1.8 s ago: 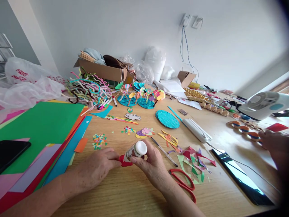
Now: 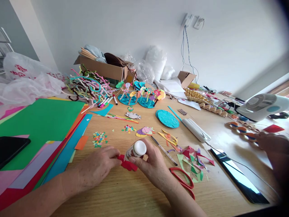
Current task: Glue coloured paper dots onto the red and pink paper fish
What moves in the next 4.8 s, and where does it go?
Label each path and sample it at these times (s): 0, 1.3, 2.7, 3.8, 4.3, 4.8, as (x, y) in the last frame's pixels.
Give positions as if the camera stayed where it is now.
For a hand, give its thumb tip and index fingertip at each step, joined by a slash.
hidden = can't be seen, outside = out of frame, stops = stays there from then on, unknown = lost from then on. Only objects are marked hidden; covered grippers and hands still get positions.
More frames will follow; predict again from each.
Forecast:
white glue bottle: (136, 150) (136, 150) (143, 151) (137, 149) (138, 151) (141, 149)
left hand: (115, 162)/(123, 167) (114, 170)/(125, 171) (118, 177)/(129, 166) (115, 176)/(124, 169) stops
right hand: (128, 156)/(134, 154) (127, 157)/(134, 154) (134, 157)/(140, 157) (127, 154)/(133, 152) (129, 158)/(134, 156) (133, 155)/(138, 153)

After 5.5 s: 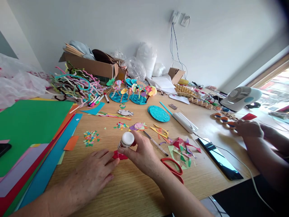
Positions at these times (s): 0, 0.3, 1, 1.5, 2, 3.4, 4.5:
white glue bottle: (126, 141) (127, 141) (133, 140) (133, 143) (134, 146) (131, 142) (129, 139)
right hand: (118, 148)/(124, 145) (117, 146)/(122, 144) (125, 147)/(130, 145) (125, 149)/(130, 148) (125, 152)/(130, 151) (122, 148)/(126, 145) (119, 147)/(124, 143)

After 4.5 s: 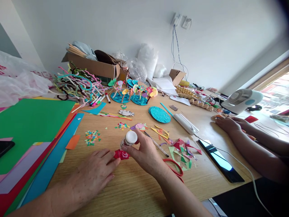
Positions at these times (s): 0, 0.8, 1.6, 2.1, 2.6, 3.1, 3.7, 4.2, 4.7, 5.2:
white glue bottle: (130, 139) (136, 143) (134, 139) (134, 139) (133, 144) (129, 146) (129, 146) (127, 146) (128, 141) (127, 138)
right hand: (120, 147)/(125, 143) (128, 149)/(132, 148) (126, 145)/(131, 143) (125, 145)/(130, 143) (124, 151)/(130, 148) (121, 153)/(127, 150) (119, 153)/(125, 150) (119, 153)/(125, 149) (118, 148)/(124, 145) (119, 146)/(125, 144)

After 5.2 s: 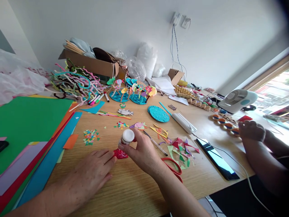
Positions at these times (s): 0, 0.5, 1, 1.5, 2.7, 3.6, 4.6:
white glue bottle: (127, 137) (130, 141) (133, 143) (137, 143) (132, 139) (133, 137) (124, 138)
right hand: (119, 145)/(124, 143) (121, 148)/(127, 144) (124, 150)/(130, 148) (127, 150)/(133, 149) (125, 146)/(130, 142) (125, 145)/(130, 141) (116, 146)/(122, 142)

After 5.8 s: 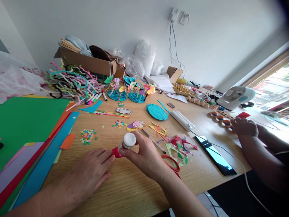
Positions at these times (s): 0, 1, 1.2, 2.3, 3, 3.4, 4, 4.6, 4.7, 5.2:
white glue bottle: (128, 142) (134, 143) (132, 143) (125, 141) (133, 139) (123, 137) (126, 136) (126, 137) (123, 139) (122, 138)
right hand: (120, 149)/(126, 146) (125, 151)/(131, 147) (124, 150)/(130, 147) (117, 150)/(123, 146) (124, 147)/(130, 143) (116, 145)/(122, 140) (118, 144)/(125, 140) (118, 145)/(124, 141) (115, 147)/(122, 143) (114, 145)/(120, 141)

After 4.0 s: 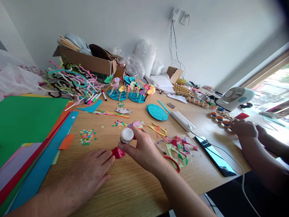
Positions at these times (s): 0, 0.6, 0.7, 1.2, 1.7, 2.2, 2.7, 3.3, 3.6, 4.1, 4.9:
white glue bottle: (126, 137) (126, 138) (123, 139) (122, 139) (120, 138) (121, 137) (123, 138) (127, 140) (122, 138) (124, 140) (156, 137)
right hand: (118, 145)/(125, 141) (118, 146)/(124, 142) (115, 147)/(122, 144) (114, 146)/(120, 142) (113, 148)/(119, 142) (113, 146)/(120, 141) (114, 147)/(121, 143) (119, 148)/(125, 144) (113, 147)/(121, 143) (114, 150)/(121, 146) (164, 132)/(161, 134)

